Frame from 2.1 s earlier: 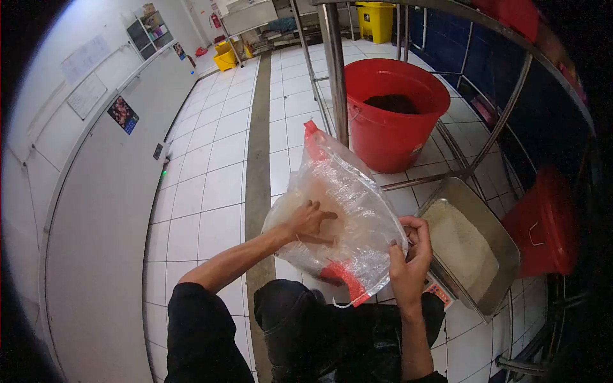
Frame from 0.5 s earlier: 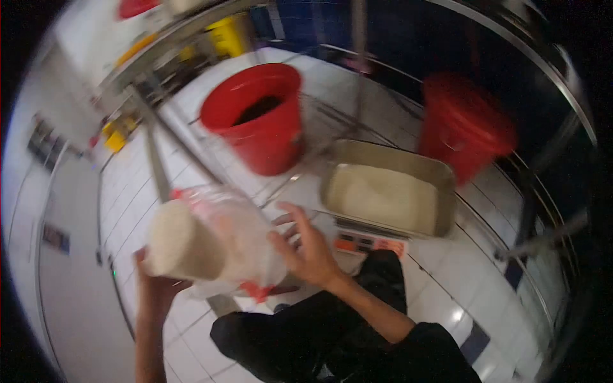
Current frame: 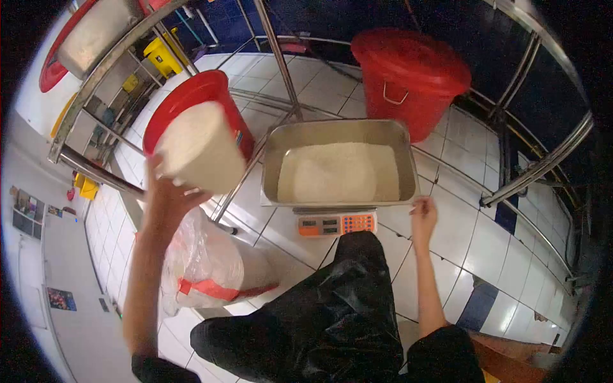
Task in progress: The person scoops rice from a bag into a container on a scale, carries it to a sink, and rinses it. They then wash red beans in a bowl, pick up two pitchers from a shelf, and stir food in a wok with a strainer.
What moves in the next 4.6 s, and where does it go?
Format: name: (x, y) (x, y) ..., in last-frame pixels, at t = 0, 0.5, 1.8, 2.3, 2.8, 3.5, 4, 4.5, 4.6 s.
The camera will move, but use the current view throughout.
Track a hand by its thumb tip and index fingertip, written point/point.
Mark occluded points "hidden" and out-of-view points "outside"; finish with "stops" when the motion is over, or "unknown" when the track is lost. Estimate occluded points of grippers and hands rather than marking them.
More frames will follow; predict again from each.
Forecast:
clear plastic scoop cup: (201, 148) (306, 162) (112, 141) (171, 268) (196, 250) (195, 258) (193, 263) (163, 280) (157, 282)
plastic rice bag with red trim: (211, 263) (211, 263) (211, 263) (211, 263) (198, 247) (199, 250) (196, 253) (192, 255) (201, 258)
left hand: (161, 153)/(184, 151) (314, 156)/(297, 135) (75, 166)/(98, 151) (172, 270)/(161, 262) (194, 258)/(188, 241) (202, 265)/(198, 255) (168, 265)/(185, 263) (170, 298)/(148, 281) (165, 302)/(139, 284)
right hand: (417, 199)/(416, 199) (421, 197)/(417, 204) (340, 215)/(342, 215) (197, 265)/(202, 239) (212, 258)/(217, 255) (221, 263)/(221, 256) (218, 265)/(218, 260) (219, 263)/(217, 255) (219, 262)/(218, 254)

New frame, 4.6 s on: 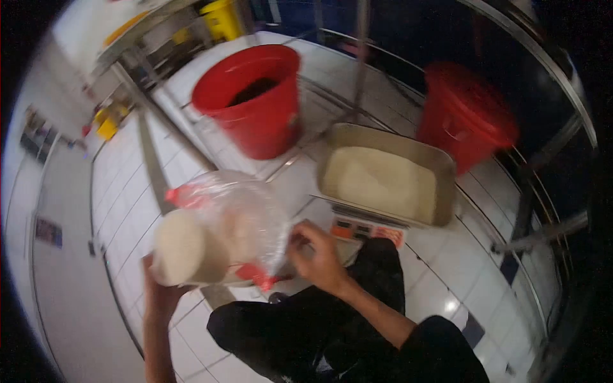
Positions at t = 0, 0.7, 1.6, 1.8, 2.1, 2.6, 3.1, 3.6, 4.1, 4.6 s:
clear plastic scoop cup: (189, 249) (351, 119) (368, 171) (367, 171) (365, 170) (359, 173) (374, 185) (382, 162) (387, 157) (392, 147)
left hand: (195, 275)/(163, 246) (336, 103)/(335, 106) (379, 171)/(365, 148) (377, 173)/(365, 149) (374, 173)/(363, 148) (368, 177)/(355, 155) (384, 180)/(370, 168) (372, 151)/(361, 155) (379, 145)/(365, 147) (372, 131)/(369, 142)
right hand: (289, 244)/(290, 236) (465, 221)/(461, 227) (455, 224)/(450, 231) (455, 224)/(449, 230) (454, 224)/(449, 230) (454, 224)/(449, 230) (454, 224)/(448, 230) (456, 222)/(449, 229) (462, 226)/(452, 232) (454, 247)/(456, 242)

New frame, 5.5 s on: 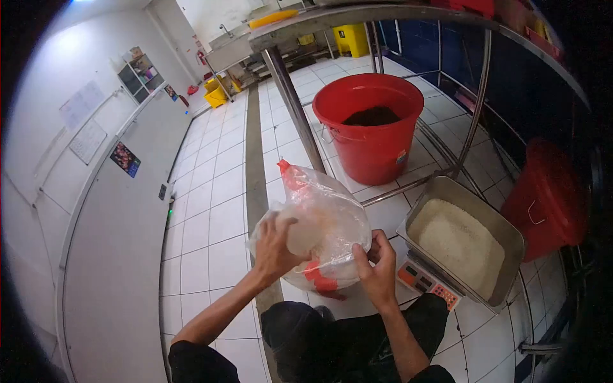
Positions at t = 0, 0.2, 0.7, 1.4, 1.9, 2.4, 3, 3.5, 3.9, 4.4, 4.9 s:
clear plastic scoop cup: (297, 233) (311, 232) hidden hidden hidden hidden hidden hidden hidden hidden hidden
metal rice tray: (462, 242) (462, 242) (462, 242) (458, 243) (468, 268) (481, 296) (114, 127) (145, 74) (183, 48) (223, 29) (243, 24)
left hand: (303, 246)/(292, 218) (311, 252)/(317, 224) (338, 193)/(343, 189) (415, 210)/(404, 212) (426, 192)/(414, 199) (121, 85)/(108, 123) (54, 152)/(53, 166) (101, 93)/(95, 100) (151, 56)/(146, 60) (197, 30)/(195, 34) (225, 24)/(224, 27)
right hand: (355, 244)/(361, 238) (351, 243)/(356, 239) (466, 259)/(461, 265) (512, 267)/(510, 278) (531, 323)/(521, 328) unknown

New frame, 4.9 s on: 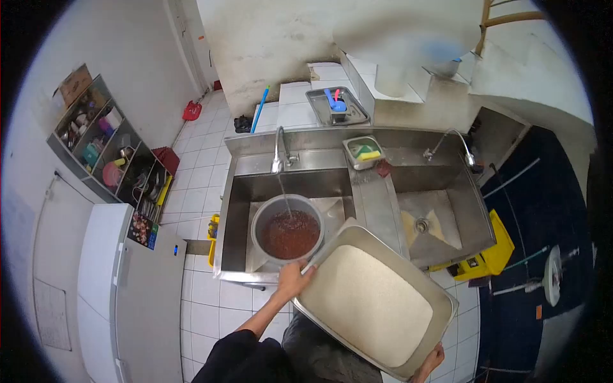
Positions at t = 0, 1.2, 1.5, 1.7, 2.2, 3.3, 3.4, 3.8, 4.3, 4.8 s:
metal rice tray: (375, 300) (416, 263) (420, 265) (415, 264) (410, 260) (417, 264) (417, 265) (416, 263) (411, 261) (411, 259)
left hand: (315, 264)/(307, 264) (295, 251)/(293, 252) (294, 242)/(291, 244) (302, 234)/(302, 224) (297, 234)/(295, 236) (303, 235)/(299, 234) (303, 235)/(299, 230) (298, 233)/(292, 233) (295, 235)/(291, 233) (290, 236)/(285, 235)
right hand: (441, 339)/(432, 342) (453, 265)/(460, 272) (456, 269)/(462, 276) (456, 270)/(462, 275) (457, 271)/(463, 277) (456, 268)/(463, 275) stops

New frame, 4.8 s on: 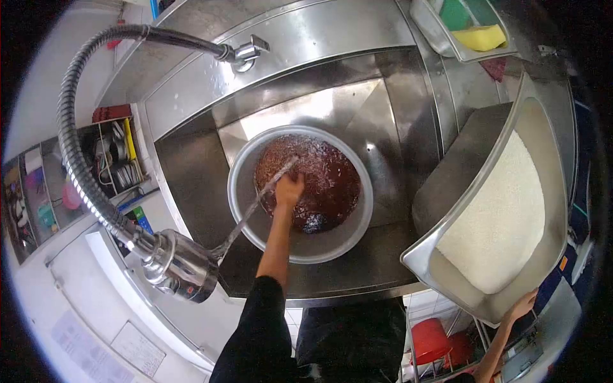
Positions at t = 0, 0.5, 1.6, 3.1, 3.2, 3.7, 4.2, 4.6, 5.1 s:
left hand: (303, 181)/(294, 176) (310, 187)/(301, 177) (307, 171)/(300, 163) (309, 186)/(297, 170) (309, 204)/(299, 182) (329, 173)/(318, 155) (312, 181)/(299, 164) (318, 175)/(311, 172) (317, 188)/(309, 177)
right hand: (535, 289)/(535, 285) (536, 286)/(535, 285) (536, 287)/(534, 283) (535, 301)/(544, 298) (489, 321)/(494, 310) (248, 55)/(253, 32) (262, 22)/(268, 49) (356, 186)/(360, 185) (370, 197)/(371, 197)

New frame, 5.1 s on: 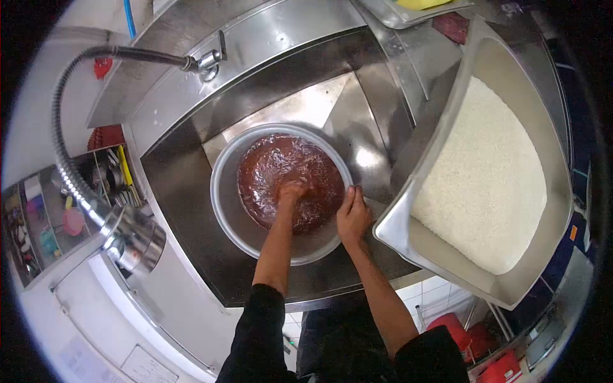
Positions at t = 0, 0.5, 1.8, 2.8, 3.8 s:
round metal bowl of red grains: (283, 193) (284, 193) (284, 195) (288, 203) (253, 209)
left hand: (304, 191)/(296, 180) (280, 166)/(267, 159) (283, 178)/(279, 178) (223, 218)/(217, 214) (224, 249)/(203, 231)
right hand: (351, 186)/(353, 187) (351, 187)/(351, 190) (352, 186)/(352, 190) (329, 249)/(338, 244) (273, 224)/(291, 188)

